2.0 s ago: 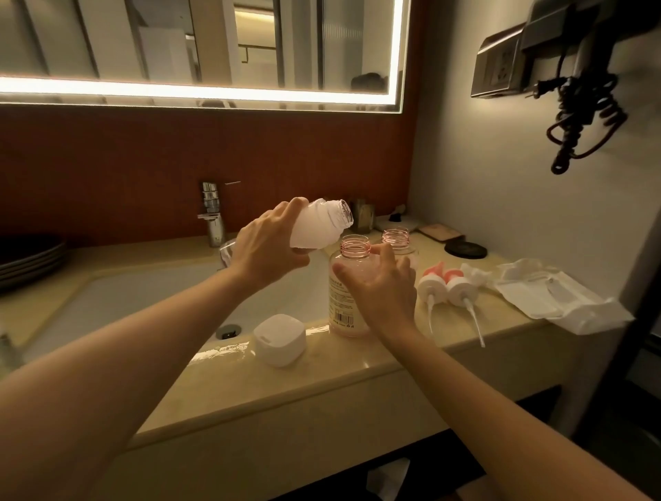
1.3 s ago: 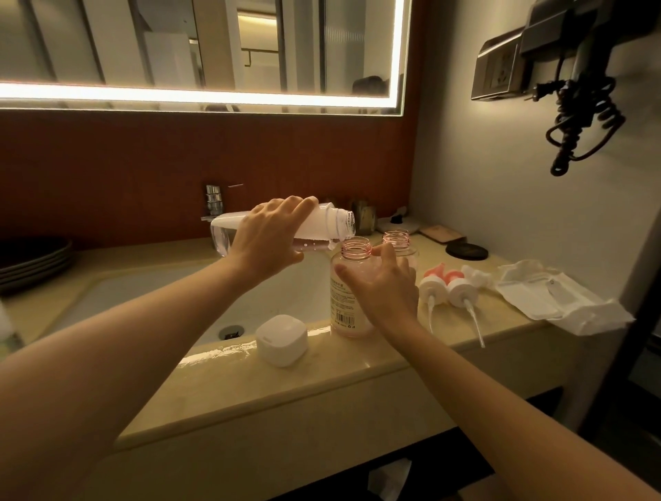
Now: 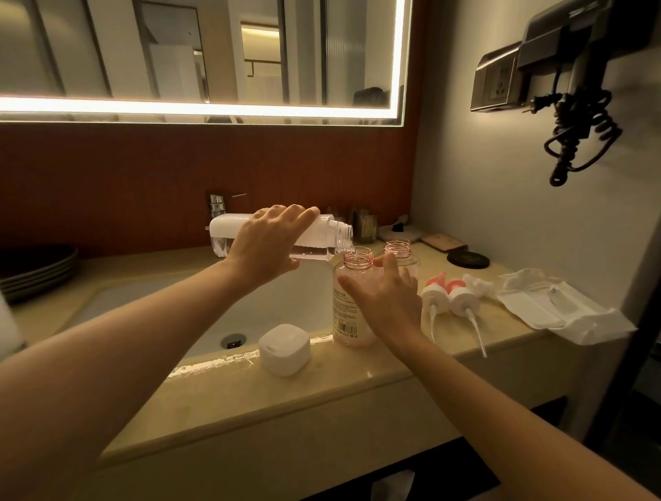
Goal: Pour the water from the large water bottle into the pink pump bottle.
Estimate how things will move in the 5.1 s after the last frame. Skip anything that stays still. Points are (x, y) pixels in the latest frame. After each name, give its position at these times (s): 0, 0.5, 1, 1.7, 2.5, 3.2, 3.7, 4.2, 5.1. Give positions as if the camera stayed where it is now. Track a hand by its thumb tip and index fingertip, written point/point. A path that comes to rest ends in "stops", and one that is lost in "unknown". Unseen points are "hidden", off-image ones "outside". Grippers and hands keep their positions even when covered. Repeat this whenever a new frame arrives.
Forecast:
large clear and white water bottle: (279, 237) (280, 233) (279, 231) (283, 243) (279, 248) (344, 241) (345, 239) (334, 237) (307, 240)
pink pump bottle: (355, 300) (356, 300) (356, 299) (355, 301) (348, 295) (453, 233) (411, 241) (414, 249) (414, 249)
pink pump bottle: (401, 269) (401, 269) (401, 269) (401, 269) (401, 269) (401, 269) (401, 269) (401, 269) (376, 284)
left hand: (295, 266)/(310, 215) (296, 261)/(312, 213) (290, 263)/(311, 214) (306, 263)/(316, 211) (302, 248)/(274, 213) (365, 233)/(335, 206) (364, 236)/(339, 207) (352, 246)/(337, 204) (326, 261)/(333, 213)
right hand: (342, 272)/(373, 257) (341, 271)/(373, 258) (341, 272)/(373, 259) (338, 282)/(374, 257) (325, 303)/(361, 260) (432, 230)/(467, 205) (395, 243)/(422, 222) (430, 213)/(455, 207) (353, 269)/(377, 247)

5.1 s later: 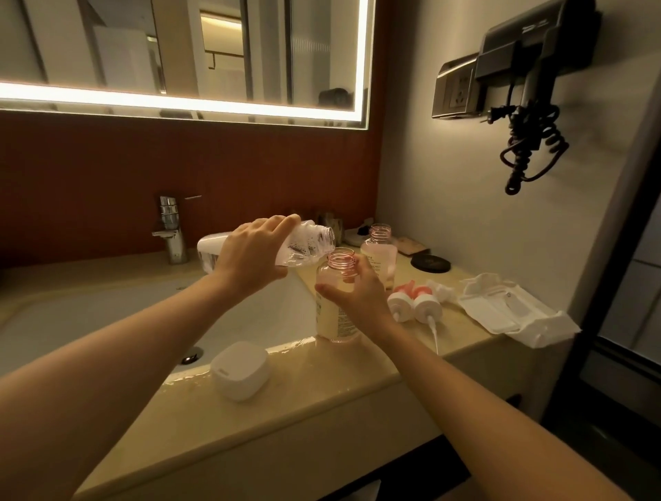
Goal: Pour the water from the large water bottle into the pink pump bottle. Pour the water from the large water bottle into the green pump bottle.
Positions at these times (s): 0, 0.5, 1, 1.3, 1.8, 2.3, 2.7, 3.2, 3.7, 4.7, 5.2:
large clear and white water bottle: (266, 249) (269, 235) (271, 231) (271, 229) (273, 225) (273, 222) (276, 214) (281, 204) (281, 196) (182, 281) (155, 307)
white square bottle cap: (240, 370) (240, 370) (240, 370) (240, 370) (240, 370) (240, 370) (240, 370) (240, 370) (240, 370) (240, 370) (235, 282)
left hand: (288, 271)/(294, 220) (286, 262)/(303, 217) (284, 259)/(303, 213) (282, 257)/(304, 214) (283, 252)/(308, 210) (280, 246)/(309, 209) (279, 240)/(311, 207) (280, 235)/(317, 206) (278, 233)/(317, 204) (214, 275)/(177, 244) (189, 292)/(144, 259)
right hand: (316, 280)/(341, 255) (316, 280)/(341, 254) (317, 280)/(341, 254) (316, 281)/(342, 255) (317, 282)/(342, 255) (316, 283)/(342, 256) (316, 282)/(343, 255) (316, 282)/(344, 254) (317, 283)/(344, 257) (208, 374)/(233, 315) (208, 288)/(234, 248)

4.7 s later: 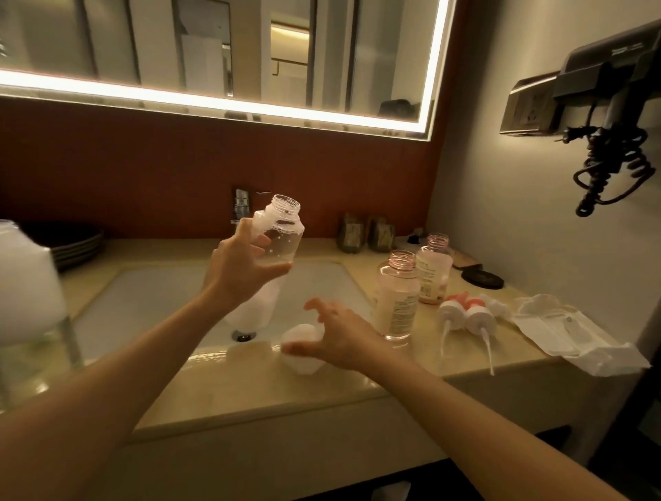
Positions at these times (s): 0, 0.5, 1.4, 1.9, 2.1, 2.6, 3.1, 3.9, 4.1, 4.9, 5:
large clear and white water bottle: (265, 263) (242, 283) (274, 297) (256, 300) stops
white square bottle cap: (303, 347) (313, 269) (283, 220) (301, 220) stops
large clear and white water bottle: (29, 315) (29, 315) (29, 315) (29, 315) (29, 315) (36, 321) (20, 260) (66, 246) (68, 243) (69, 234) (70, 234)
left hand: (292, 262)/(264, 232) (274, 273)/(240, 241) (302, 281)/(269, 249) (301, 291)/(255, 245) (201, 275)/(185, 253) outside outside outside outside outside outside
right hand: (283, 346)/(302, 300) (290, 271)/(311, 241) (250, 229)/(250, 197) (257, 221)/(272, 175) (243, 139)/(257, 139) outside/(34, 262) outside (11, 276)/outside (13, 270)/outside (19, 262)/outside (23, 261)/outside

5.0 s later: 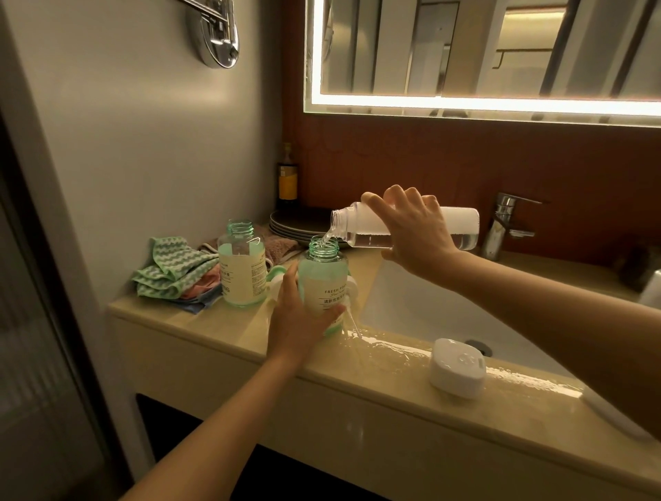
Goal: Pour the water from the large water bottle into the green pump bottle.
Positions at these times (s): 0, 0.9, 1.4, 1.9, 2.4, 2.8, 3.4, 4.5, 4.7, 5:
large clear and white water bottle: (404, 227) (415, 221) (417, 217) (418, 218) (402, 235) (393, 237) (393, 233) (415, 226) (417, 223) (419, 220)
green pump bottle: (322, 286) (324, 285) (323, 285) (324, 286) (318, 269) (303, 258) stops
green pump bottle: (243, 264) (243, 264) (243, 264) (243, 264) (243, 264) (243, 264) (253, 242) (326, 292) stops
left hand: (345, 304)/(299, 259) (345, 306)/(300, 263) (344, 306)/(298, 261) (344, 305)/(298, 260) (329, 291)/(288, 256) (260, 262)/(194, 232) (280, 251)/(231, 215) (352, 303)/(304, 257) stops
right hand: (381, 245)/(366, 193) (394, 241)/(377, 190) (403, 229)/(379, 186) (397, 237)/(380, 189) (374, 249)/(368, 195) (368, 252)/(373, 197) (370, 248)/(371, 191) (391, 249)/(372, 196) (397, 250)/(374, 197) (402, 248)/(375, 197)

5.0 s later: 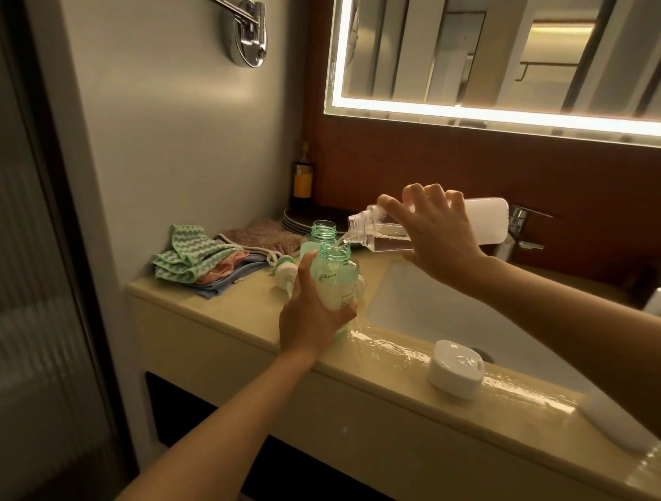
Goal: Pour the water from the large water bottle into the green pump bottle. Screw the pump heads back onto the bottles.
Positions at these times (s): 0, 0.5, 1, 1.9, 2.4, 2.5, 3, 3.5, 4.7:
large clear and white water bottle: (429, 224) (430, 213) (427, 197) (414, 232) (405, 298) (406, 298) (410, 300) stops
white square bottle cap: (456, 369) (456, 369) (456, 369) (456, 369) (456, 369) (456, 369) (454, 370) (442, 216) (428, 230)
left hand: (357, 301)/(313, 252) (359, 301)/(313, 253) (359, 302)/(312, 252) (357, 280)/(312, 235) (368, 273)/(350, 243) (382, 281)/(361, 249) (465, 320)/(404, 243) (452, 312)/(393, 245) (449, 315)/(394, 249)
right hand: (410, 251)/(388, 200) (421, 233)/(387, 192) (411, 233)/(379, 187) (388, 245)/(401, 190) (387, 288)/(419, 247) (389, 294)/(418, 250) (434, 375)/(430, 330) (421, 212)/(418, 182) (411, 223)/(419, 199)

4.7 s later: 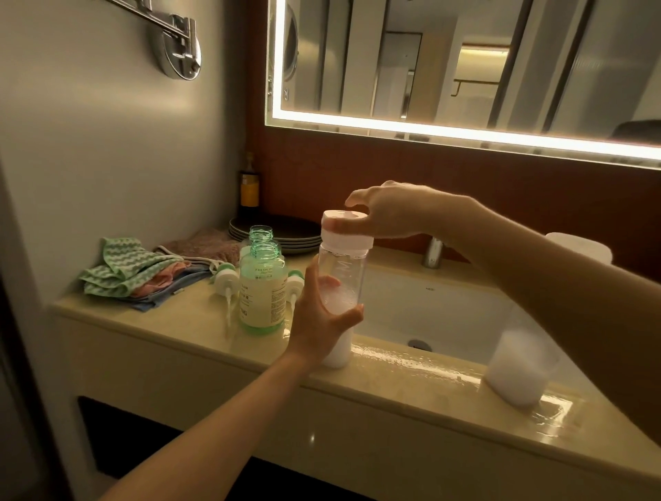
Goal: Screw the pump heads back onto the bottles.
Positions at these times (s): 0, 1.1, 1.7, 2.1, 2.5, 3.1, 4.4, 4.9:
large clear and white water bottle: (535, 336) (535, 336) (535, 336) (535, 336) (542, 337) (543, 338) (657, 303) outside
white square bottle cap: (580, 250) (580, 250) (580, 250) (580, 250) (558, 258) (566, 266) outside outside
large clear and white water bottle: (338, 300) (185, 272) (193, 269) (193, 269) hidden hidden hidden hidden
white square bottle cap: (347, 231) (188, 207) (191, 204) (191, 204) hidden hidden hidden hidden
left hand: (367, 305)/(322, 250) (215, 267)/(167, 224) (266, 217)/(227, 190) (553, 308)/(509, 259) (592, 315)/(538, 262) (590, 314)/(537, 264) outside/(650, 267) (657, 297)/(627, 285)
right hand: (325, 225)/(341, 204) (247, 220)/(265, 251) (316, 196)/(326, 205) (538, 199)/(546, 199) (536, 254)/(533, 234) (542, 248)/(548, 233) outside outside

